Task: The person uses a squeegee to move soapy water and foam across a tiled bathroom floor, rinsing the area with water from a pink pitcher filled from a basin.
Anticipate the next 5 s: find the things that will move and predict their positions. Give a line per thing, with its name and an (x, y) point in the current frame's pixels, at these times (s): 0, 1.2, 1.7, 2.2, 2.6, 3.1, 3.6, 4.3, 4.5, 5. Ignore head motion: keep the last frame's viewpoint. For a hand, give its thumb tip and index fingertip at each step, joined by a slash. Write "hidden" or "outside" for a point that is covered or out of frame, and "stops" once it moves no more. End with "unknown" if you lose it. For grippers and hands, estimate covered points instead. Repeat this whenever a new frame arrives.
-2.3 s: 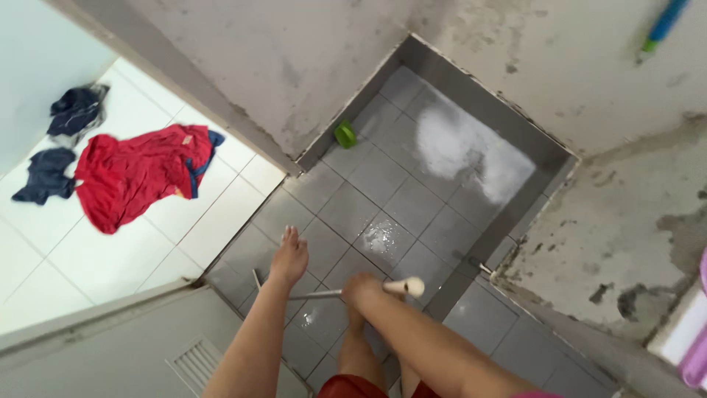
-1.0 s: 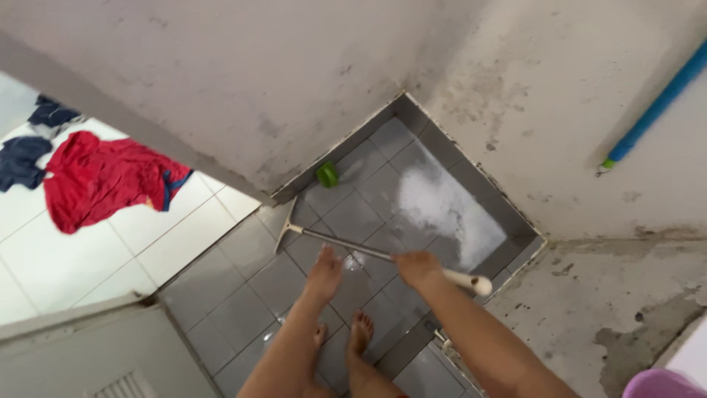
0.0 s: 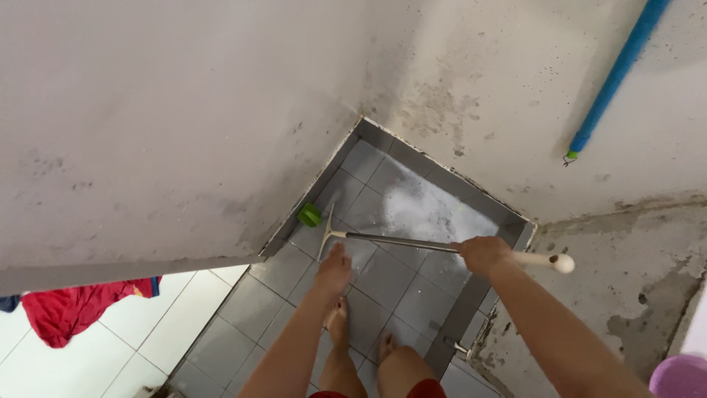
long-handled floor squeegee: (431, 245) (499, 207) (561, 247) (651, 312) (705, 324) (697, 315) (692, 320) (579, 257) (543, 231) (464, 194)
pink plastic water dipper: (680, 378) (680, 378) (680, 378) outside outside (631, 376) (669, 353) outside (623, 259) (519, 208)
left hand: (348, 256)/(341, 243) (496, 225)/(491, 214) (564, 256)/(565, 244) (659, 330)/(668, 318) outside (697, 325)/outside (700, 324)/outside (597, 262)/(605, 252) (557, 232)/(566, 216) (486, 171)/(467, 177)
right hand: (468, 254)/(451, 248) (506, 217)/(505, 212) (675, 325)/(685, 321) outside (686, 396)/outside (616, 367)/(610, 373) (685, 383)/(671, 379) (661, 385)/(662, 389) (582, 323)/(585, 324) (514, 285)/(519, 284)

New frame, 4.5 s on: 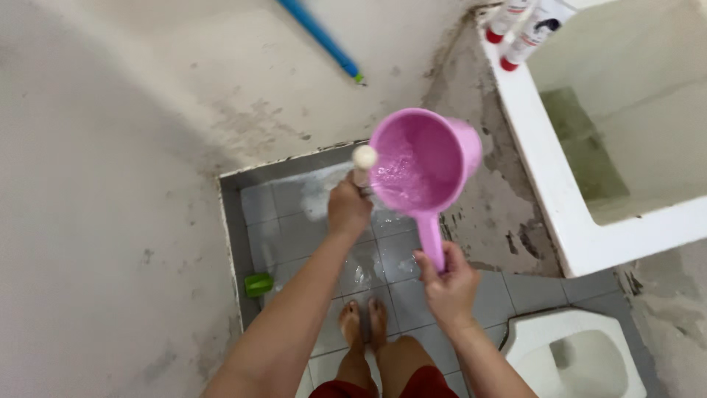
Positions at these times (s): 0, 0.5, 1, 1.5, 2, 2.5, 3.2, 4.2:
long-handled floor squeegee: (356, 197) (276, 228) (267, 223) (278, 207) (324, 168) (375, 158) (398, 153) (409, 266)
pink plastic water dipper: (422, 163) (320, 199) (292, 174) (367, 261) (413, 228) (533, 113) (556, 86) (522, 111)
left hand: (364, 189)/(360, 170) (270, 200)/(267, 212) (274, 213)/(275, 216) (286, 180)/(286, 197) (338, 138)/(327, 142) (397, 143)/(390, 137) (418, 136)/(407, 134) (289, 379)/(269, 357)
right hand: (420, 254)/(425, 249) (356, 273)/(360, 265) (312, 261)/(321, 253) (382, 282)/(384, 286) (424, 289)/(425, 277) (504, 182)/(526, 171) (543, 160)/(562, 153) (436, 291)/(444, 281)

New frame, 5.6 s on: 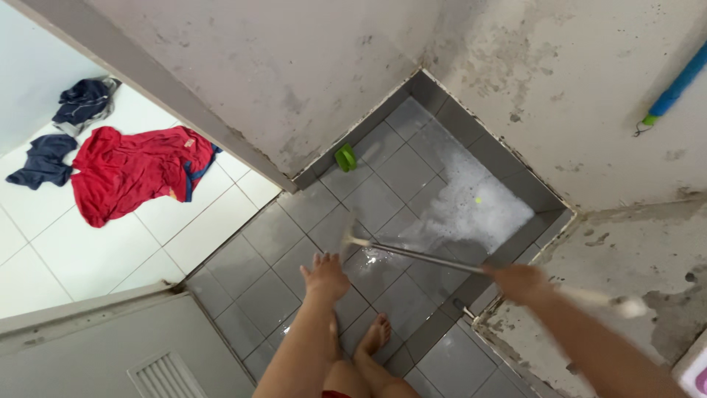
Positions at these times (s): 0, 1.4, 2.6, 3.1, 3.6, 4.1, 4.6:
long-handled floor squeegee: (464, 268) (586, 233) (589, 215) (462, 160) (612, 191) (510, 108) (633, 187)
left hand: (341, 276)/(334, 252) (371, 224)/(353, 205) (374, 144)/(365, 131) (404, 118)/(394, 100) (448, 118)/(434, 102) (442, 116)/(426, 101) (486, 112)/(472, 97)
right hand: (495, 281)/(485, 270) (637, 237)/(608, 231) (639, 227)/(615, 220) (493, 181)/(478, 165) (667, 205)/(640, 192) (543, 124)/(528, 115) (674, 204)/(649, 189)

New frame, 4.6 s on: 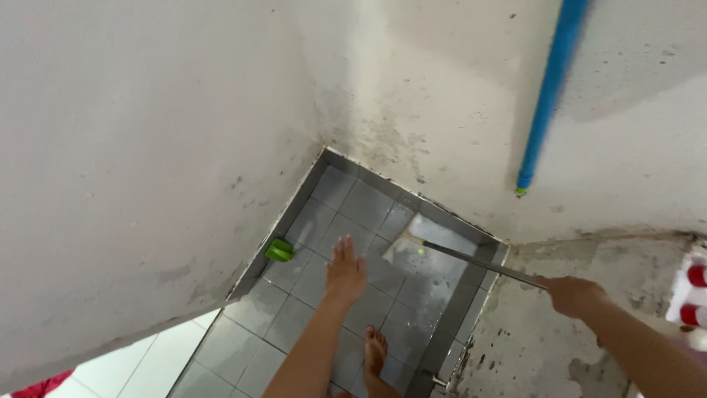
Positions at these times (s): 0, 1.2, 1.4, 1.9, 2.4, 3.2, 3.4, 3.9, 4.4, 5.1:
long-handled floor squeegee: (519, 276) (513, 316) (448, 357) outside outside (451, 341) (484, 333) outside outside (462, 394)
left hand: (362, 256)/(347, 236) (374, 249)/(370, 229) (392, 276)/(394, 254) outside/(410, 385) outside (418, 365)/(420, 342) (430, 352)/(437, 330) (410, 389)/(425, 368) outside (415, 383)/(427, 363)
right hand: (554, 293)/(533, 274) (538, 341)/(531, 330) outside outside outside (466, 295)/(464, 286) (501, 309)/(498, 304) outside outside (475, 358)/(476, 350)

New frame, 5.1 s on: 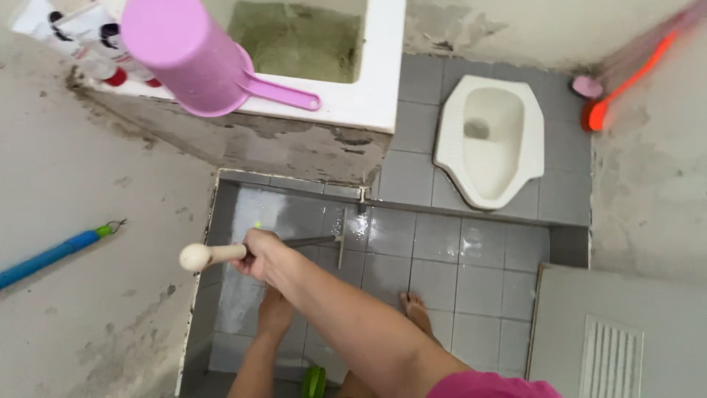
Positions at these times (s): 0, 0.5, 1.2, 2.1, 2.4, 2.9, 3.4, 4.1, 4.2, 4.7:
long-handled floor squeegee: (282, 245) (302, 264) outside outside outside outside outside stops
left hand: (291, 288)/(279, 273) (305, 301)/(282, 287) (205, 368)/(185, 360) outside outside outside outside outside outside outside
right hand: (245, 244)/(236, 246) (296, 279)/(311, 275) outside outside outside outside outside outside outside outside

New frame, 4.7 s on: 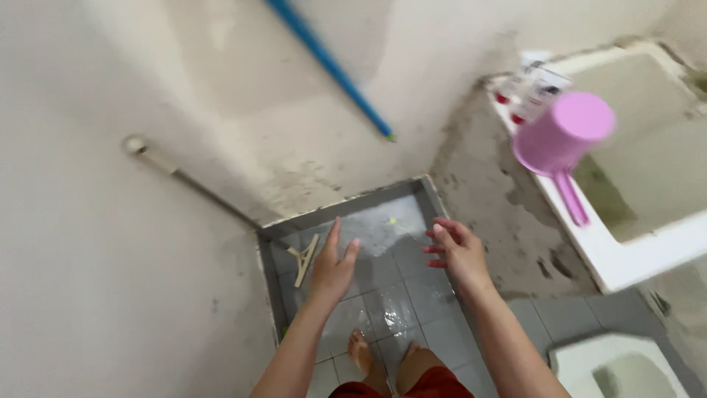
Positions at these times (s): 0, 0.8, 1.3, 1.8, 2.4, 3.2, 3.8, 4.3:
left hand: (357, 241)/(336, 217) (570, 394)/(565, 361) outside outside outside outside outside outside
right hand: (440, 228)/(435, 220) outside outside outside outside outside outside outside

